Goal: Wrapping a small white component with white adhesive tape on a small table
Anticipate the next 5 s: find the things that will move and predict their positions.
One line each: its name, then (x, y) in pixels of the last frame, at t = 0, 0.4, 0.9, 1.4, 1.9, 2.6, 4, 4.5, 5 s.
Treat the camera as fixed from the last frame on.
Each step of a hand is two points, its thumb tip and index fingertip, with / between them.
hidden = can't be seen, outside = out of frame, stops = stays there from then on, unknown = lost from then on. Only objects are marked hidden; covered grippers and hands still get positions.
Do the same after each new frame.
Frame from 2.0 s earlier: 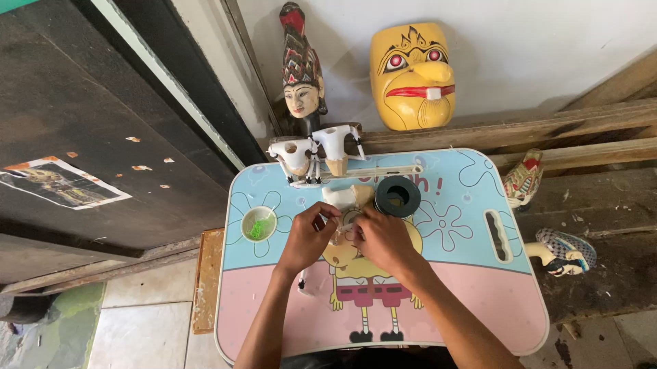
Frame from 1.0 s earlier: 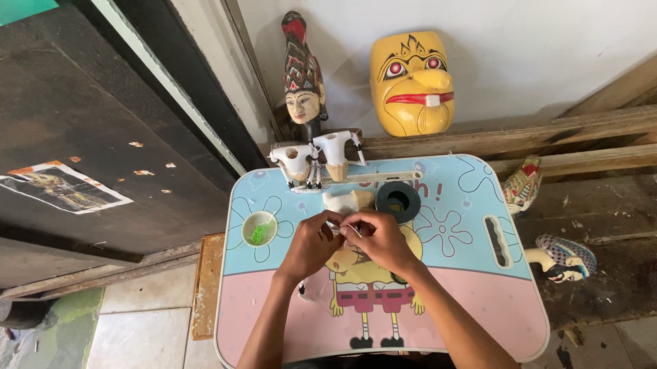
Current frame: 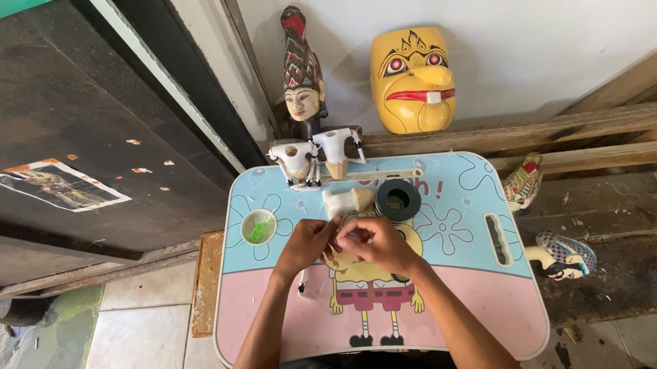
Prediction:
white jointed puppet arm with black joints: (337, 234) (334, 249) (343, 236) stops
left hand: (336, 221)/(339, 244) (340, 236)/(338, 245) (342, 240)/(336, 238) (342, 241)/(338, 239) (342, 236)/(340, 234) (340, 236)/(340, 232) (337, 237)/(339, 233) (334, 241)/(338, 235) (333, 241)/(336, 231)
right hand: (340, 244)/(336, 240) (337, 266)/(336, 265) (347, 238)/(342, 236) (346, 235)/(347, 233) (348, 234)/(349, 233) (350, 233)/(349, 211) (347, 237)/(338, 222) stops

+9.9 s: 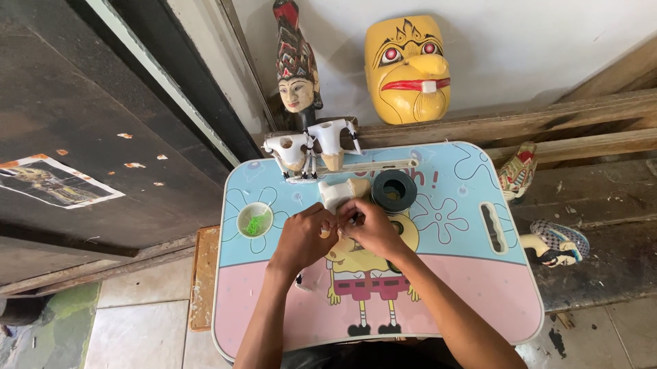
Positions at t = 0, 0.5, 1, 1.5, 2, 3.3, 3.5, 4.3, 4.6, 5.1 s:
black-handled scissors: (388, 240) (388, 240) (388, 240) (388, 240) hidden hidden hidden (376, 250) stops
left hand: (337, 229)/(332, 228) (335, 234)/(331, 231) (336, 234)/(332, 230) (336, 233)/(331, 230) (337, 234)/(331, 230) (330, 229)/(328, 229) (330, 225)/(328, 227) (327, 224)/(328, 222) stops
right hand: (344, 227)/(338, 213) (348, 227)/(338, 215) (346, 227)/(339, 216) (343, 232)/(335, 217) (341, 232)/(335, 216) (344, 231)/(341, 224) (344, 231)/(340, 226) (398, 258)/(386, 244) (409, 252)/(380, 233) (403, 252)/(383, 236)

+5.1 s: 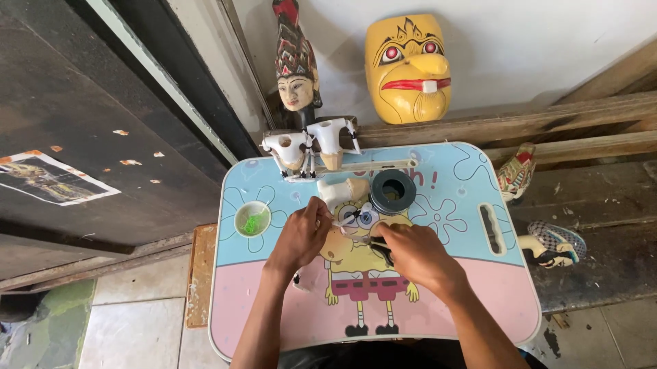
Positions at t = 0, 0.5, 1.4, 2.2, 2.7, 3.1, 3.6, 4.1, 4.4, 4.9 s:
white jointed puppet arm with black joints: (345, 220) (342, 222) (343, 222) (345, 222) (342, 223) (338, 210) (331, 209) stops
black-handled scissors: (376, 246) (365, 239) (364, 238) (374, 248) (359, 250) stops
left hand: (323, 219)/(326, 218) (326, 217)/(327, 217) (325, 218)/(326, 219) (325, 221)/(327, 220) (332, 221)/(331, 222) (333, 226)/(337, 214) (325, 213)/(327, 210) (331, 212)/(331, 207) (319, 203)/(324, 200) (332, 216)/(334, 205)
right hand: (402, 251)/(382, 235) (375, 246)/(367, 225) (375, 245)/(367, 230) (401, 250)/(384, 232) (368, 231)/(354, 219) (353, 219)/(350, 213) (353, 213)/(345, 209) (350, 214)/(341, 211) (350, 217)/(342, 204) (351, 219)/(345, 213)

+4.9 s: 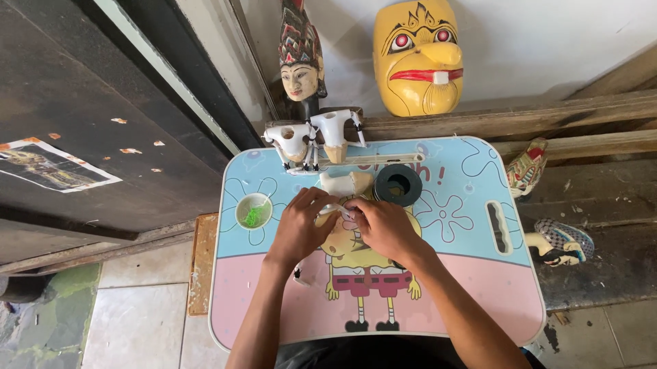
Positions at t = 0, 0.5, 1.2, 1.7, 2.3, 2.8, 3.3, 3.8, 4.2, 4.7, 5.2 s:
black-handled scissors: (362, 247) (362, 247) (376, 244) (378, 244) (368, 233) (365, 231) (362, 231) (362, 231) (361, 231) (373, 234) (376, 242)
left hand: (336, 213)/(338, 201) (331, 207)/(334, 207) (332, 210)/(332, 210) (330, 210)/(333, 208) (331, 210)/(334, 206) (332, 210)/(331, 208) (330, 211)/(334, 209) (334, 210)/(335, 210) (340, 212)/(335, 214) (322, 198)/(322, 199) (328, 208)/(311, 218)
right hand: (355, 215)/(349, 209) (358, 213)/(352, 212) (393, 251)/(388, 235) (406, 248)/(389, 232) (381, 240)/(373, 218) (378, 239)/(371, 218) (377, 239)/(368, 218) (375, 239)/(367, 218) (375, 239)/(366, 219) (384, 242)/(376, 222) (397, 240)/(397, 242)

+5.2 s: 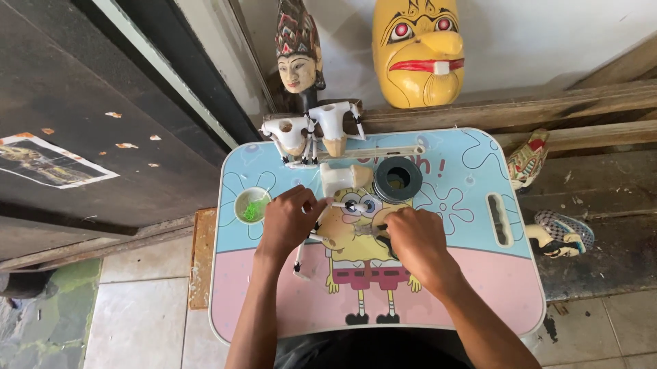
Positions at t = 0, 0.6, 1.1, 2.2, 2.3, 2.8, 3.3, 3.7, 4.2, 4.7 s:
white jointed puppet arm with black joints: (303, 246) (303, 246) (303, 246) (314, 245) (316, 237) (337, 242) stops
left hand: (329, 201)/(312, 211) (331, 210)/(330, 206) (325, 197)/(323, 201) (310, 194)/(317, 190) (313, 197)/(319, 192) (317, 212)/(324, 213) (329, 219)/(329, 216) (326, 206)/(324, 207) (325, 204)/(324, 204) (326, 200)/(323, 203)
right hand: (398, 233)/(398, 235) (352, 210)/(349, 204) (325, 237)/(327, 232) (307, 271)/(310, 267) (319, 263)/(322, 261) (367, 220)/(364, 215) (371, 220)/(371, 221) (369, 220)/(365, 219) (368, 213)/(367, 215) (385, 214)/(385, 212)

